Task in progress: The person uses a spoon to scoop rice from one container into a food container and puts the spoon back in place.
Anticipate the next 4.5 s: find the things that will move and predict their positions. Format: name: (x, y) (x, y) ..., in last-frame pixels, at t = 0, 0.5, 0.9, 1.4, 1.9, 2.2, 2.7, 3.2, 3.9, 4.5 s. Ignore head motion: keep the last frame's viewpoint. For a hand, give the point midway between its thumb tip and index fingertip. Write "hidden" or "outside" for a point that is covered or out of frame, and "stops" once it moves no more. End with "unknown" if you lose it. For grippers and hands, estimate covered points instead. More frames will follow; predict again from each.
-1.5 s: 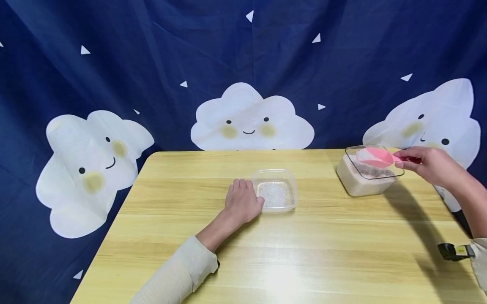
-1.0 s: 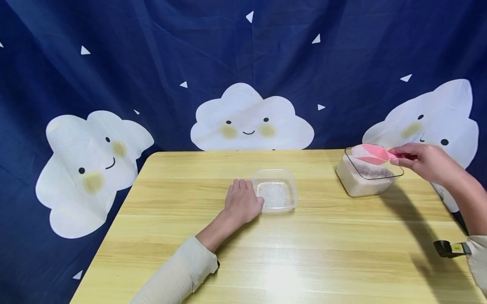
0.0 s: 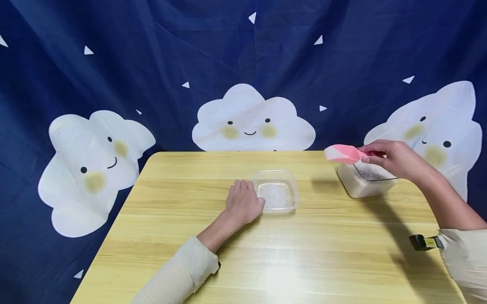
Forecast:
pink plastic scoop: (346, 154) (331, 159) (318, 162) (306, 170) (303, 174) (300, 177) (296, 179) (294, 181) (289, 185) (290, 180)
right hand: (361, 157) (345, 160) (332, 164) (319, 169) (316, 173) (314, 174) (311, 175) (310, 175) (303, 173) (306, 170)

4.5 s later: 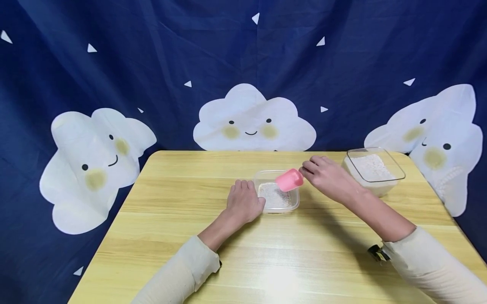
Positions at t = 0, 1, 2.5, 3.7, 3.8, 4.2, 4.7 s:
pink plastic scoop: (291, 180) (314, 168) (375, 160) (391, 165) (389, 166) (381, 168) (380, 170)
right hand: (307, 170) (331, 167) (395, 163) (415, 164) (413, 164) (401, 166) (398, 171)

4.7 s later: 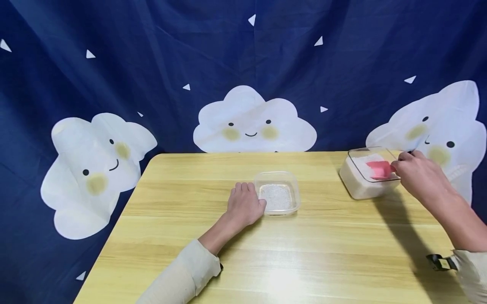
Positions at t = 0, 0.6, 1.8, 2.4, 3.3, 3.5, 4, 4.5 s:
pink plastic scoop: (381, 170) (381, 168) (382, 164) (384, 161) (372, 159) (368, 159) (359, 159) (346, 161)
right hand: (400, 171) (400, 172) (406, 170) (405, 168) (392, 164) (388, 165) (378, 165) (363, 166)

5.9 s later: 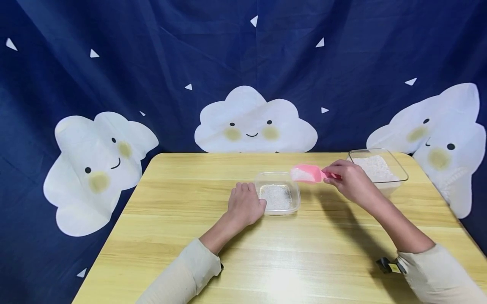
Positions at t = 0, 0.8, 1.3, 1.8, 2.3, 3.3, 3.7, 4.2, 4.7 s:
pink plastic scoop: (310, 174) (300, 178) (296, 179) (293, 181) (290, 182) (289, 184) (289, 185) (290, 183) (300, 176)
right hand: (323, 177) (313, 179) (311, 178) (307, 177) (305, 177) (307, 176) (304, 175) (309, 175) (317, 176)

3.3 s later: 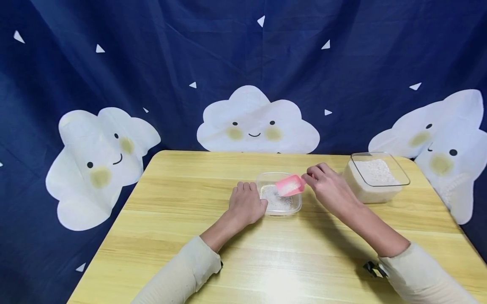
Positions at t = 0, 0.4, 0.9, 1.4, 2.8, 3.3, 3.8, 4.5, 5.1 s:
pink plastic scoop: (291, 185) (291, 186) (292, 184) (302, 177) (352, 168) (366, 168) (382, 165) (392, 165) (394, 166)
right hand: (310, 177) (307, 176) (311, 177) (320, 178) (371, 176) (387, 177) (402, 175) (415, 174) (419, 171)

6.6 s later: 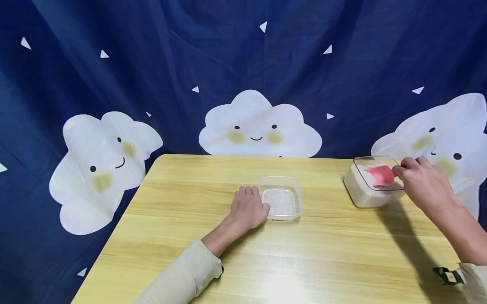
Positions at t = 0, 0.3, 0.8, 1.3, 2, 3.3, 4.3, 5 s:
pink plastic scoop: (382, 175) (382, 176) (382, 177) (383, 175) (388, 173) (383, 168) (363, 164) (348, 164)
right hand: (404, 175) (399, 178) (401, 179) (404, 180) (410, 179) (404, 175) (382, 171) (365, 169)

